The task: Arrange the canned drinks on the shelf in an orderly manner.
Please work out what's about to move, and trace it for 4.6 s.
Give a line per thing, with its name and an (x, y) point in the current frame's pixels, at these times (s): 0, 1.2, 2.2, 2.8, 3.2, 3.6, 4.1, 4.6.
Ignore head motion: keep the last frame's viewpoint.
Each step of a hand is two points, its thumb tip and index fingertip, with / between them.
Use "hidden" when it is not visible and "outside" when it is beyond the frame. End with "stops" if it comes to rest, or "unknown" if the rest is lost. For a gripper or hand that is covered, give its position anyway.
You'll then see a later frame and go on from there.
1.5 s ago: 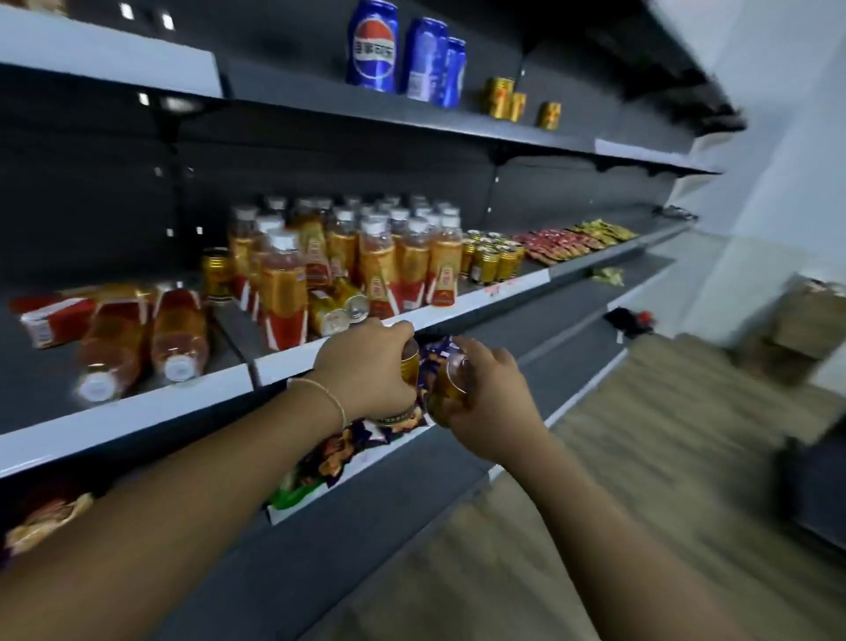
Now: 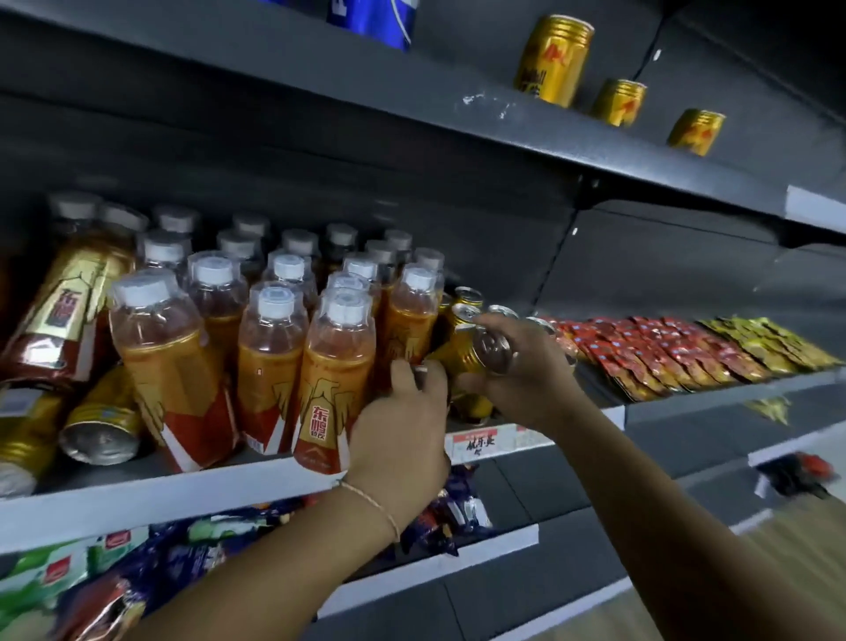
gold Red Bull can: (423, 383) (442, 404) (442, 404) (442, 404) (442, 404) hidden hidden hidden
gold Red Bull can: (469, 357) (484, 392) (484, 392) (484, 392) (484, 392) hidden hidden hidden
orange energy drink bottle: (334, 383) (334, 383) (340, 388) (322, 395) outside hidden hidden hidden
orange energy drink bottle: (410, 321) (410, 321) (410, 310) (446, 297) (139, 564) hidden hidden hidden
left hand: (434, 434)/(434, 354) (437, 327)/(434, 303) (376, 358)/(365, 302) (349, 382)/(340, 295) outside unknown
right hand: (462, 386)/(470, 342) (427, 314)/(437, 277) (403, 312)/(412, 252) (436, 308)/(450, 189) (59, 537)/(54, 366) unknown

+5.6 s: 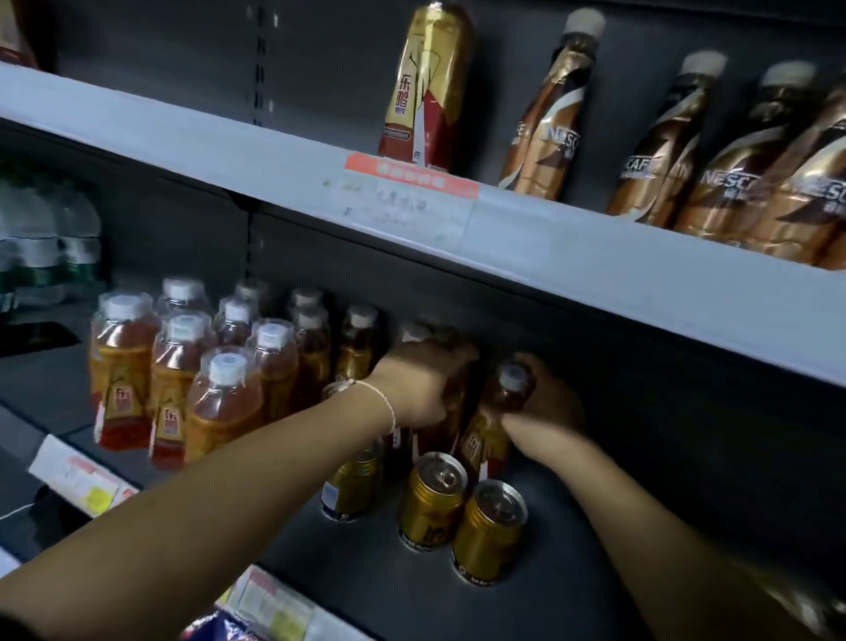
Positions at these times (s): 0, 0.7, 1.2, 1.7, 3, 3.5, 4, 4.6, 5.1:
gold Red Bull can: (432, 501) (432, 501) (420, 521) (454, 496) hidden hidden hidden outside outside
gold Red Bull can: (489, 531) (489, 531) (489, 531) (487, 529) hidden hidden hidden outside outside
left hand: (449, 389)/(475, 343) (455, 391)/(479, 334) (459, 486)/(463, 429) (449, 528)/(470, 453) unknown
right hand: (478, 410)/(504, 361) (476, 398)/(518, 375) (486, 432)/(504, 406) (464, 526)/(481, 465) unknown

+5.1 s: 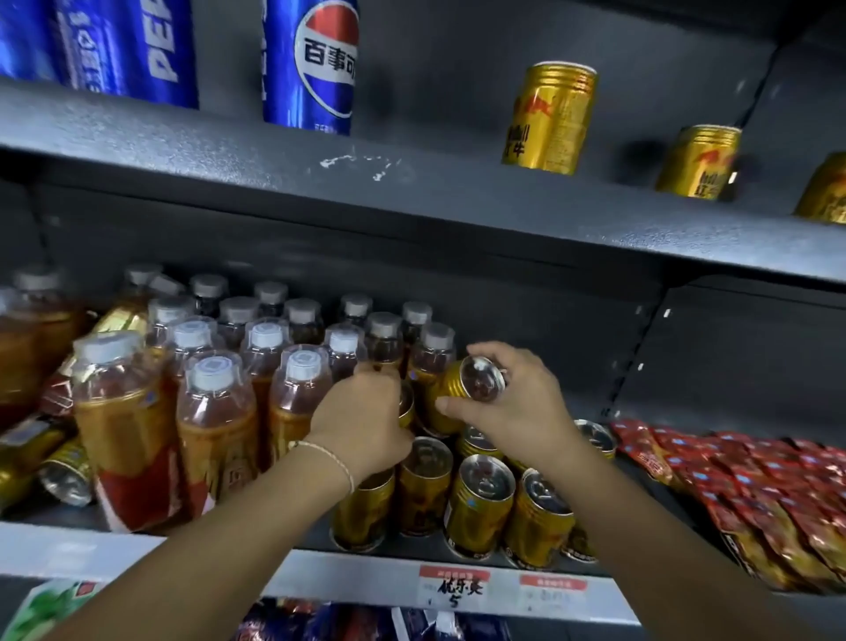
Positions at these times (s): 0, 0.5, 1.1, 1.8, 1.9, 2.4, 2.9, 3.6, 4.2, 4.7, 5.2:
gold Red Bull can: (400, 403) hidden hidden hidden (375, 437) (375, 437) (375, 437) (375, 437) hidden hidden hidden
gold Red Bull can: (465, 391) (444, 402) (438, 419) (429, 431) (432, 431) (432, 431) (432, 431) (432, 431) hidden hidden hidden
orange energy drink bottle: (385, 346) (385, 346) (385, 346) (385, 346) (385, 346) (393, 373) (401, 367) (390, 349) outside hidden hidden
orange energy drink bottle: (431, 366) (431, 366) (431, 366) (431, 366) (431, 366) (433, 369) (445, 362) (500, 334) outside hidden hidden
left hand: (409, 429)/(397, 387) (413, 435)/(392, 394) (396, 444)/(382, 425) (401, 431)/(390, 428) (409, 398)/(401, 398) (400, 360)/(401, 329) (413, 346)/(423, 312) (389, 339)/(413, 249) outside unknown
right hand: (440, 402)/(466, 346) (414, 409)/(433, 358) (417, 423)/(425, 392) (410, 410)/(434, 416) (430, 393)/(448, 389) (411, 380)/(421, 363) (433, 370)/(445, 355) (466, 356)/(525, 293) (12, 568)/(110, 366) unknown

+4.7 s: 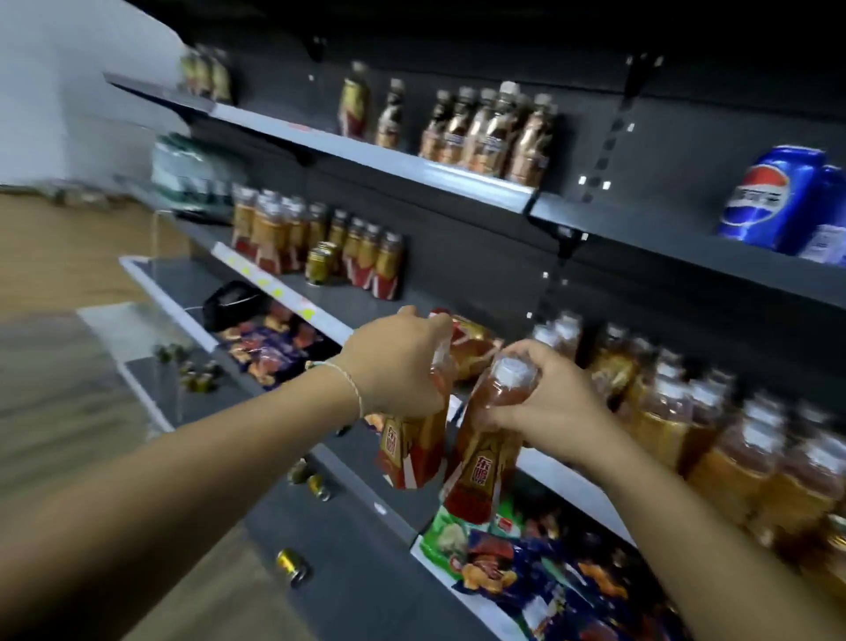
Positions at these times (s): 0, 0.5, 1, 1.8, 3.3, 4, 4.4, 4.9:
gold Red Bull can: (317, 266) (317, 266) (317, 266) hidden (317, 262) (327, 272) (327, 273) (351, 270)
orange energy drink bottle: (415, 423) (235, 378) (243, 284) (346, 257) (368, 260) stops
orange energy drink bottle: (486, 440) (316, 362) (293, 281) (375, 273) (385, 271) stops
left hand: (439, 377)/(444, 338) (263, 323)/(268, 294) (259, 262)/(256, 234) (355, 246)/(361, 235) (327, 235)/(329, 236) (339, 256)/(337, 250) (339, 255)/(335, 245) (346, 258)/(336, 254)
right hand: (474, 425)/(492, 364) (301, 343)/(314, 306) (285, 265)/(291, 240) (369, 258)/(383, 247) (310, 258)/(334, 246) (318, 270)/(342, 257) (318, 270)/(340, 261) (339, 276)/(362, 262)

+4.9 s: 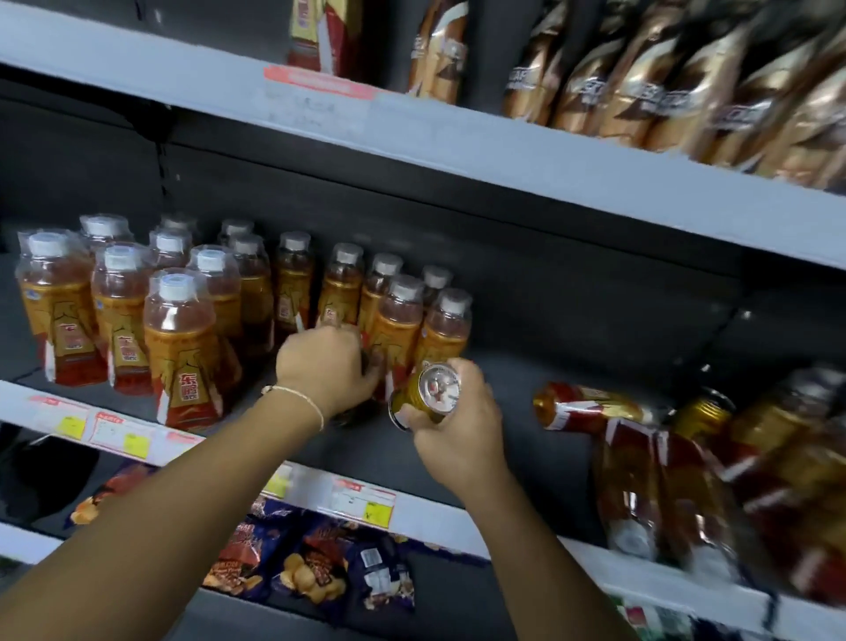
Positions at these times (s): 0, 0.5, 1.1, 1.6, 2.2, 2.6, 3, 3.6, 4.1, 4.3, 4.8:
gold Red Bull can: (354, 394) (819, 588) outside outside outside outside outside outside outside outside outside
gold Red Bull can: (426, 395) outside outside outside outside outside outside outside outside outside outside
left hand: (383, 360)/(346, 350) outside/(795, 506) outside outside outside outside outside outside outside outside outside
right hand: (405, 414)/(437, 367) outside outside outside outside outside outside outside outside outside outside

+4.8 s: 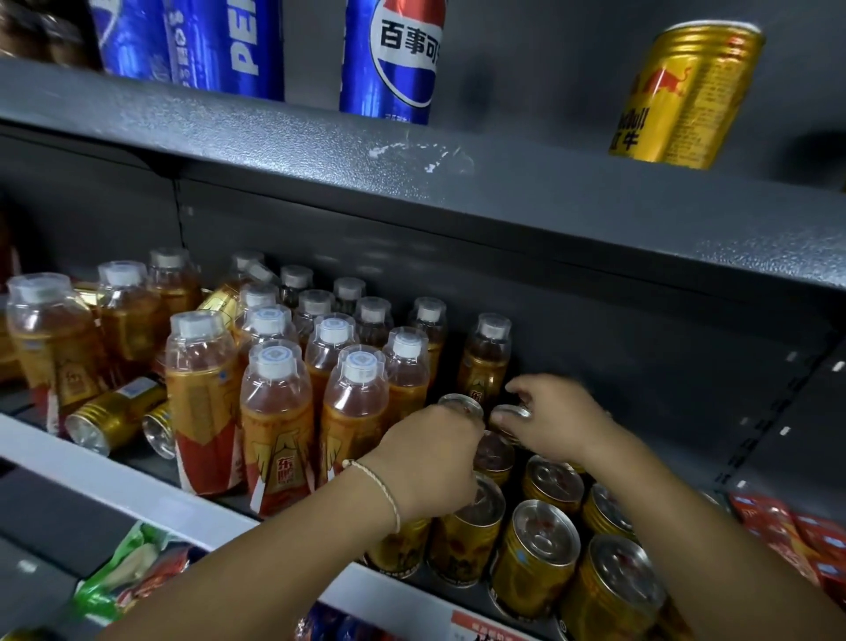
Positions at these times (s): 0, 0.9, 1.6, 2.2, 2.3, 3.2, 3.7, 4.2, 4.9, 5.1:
orange energy drink bottle: (278, 428) (275, 445) outside outside outside outside outside outside outside outside
orange energy drink bottle: (353, 416) (350, 441) outside outside outside outside outside outside outside outside
left hand: (471, 453)/(477, 439) (295, 407)/(292, 346) outside outside outside outside outside outside outside outside
right hand: (490, 412)/(498, 388) (328, 425)/(335, 353) outside outside outside outside outside outside outside outside

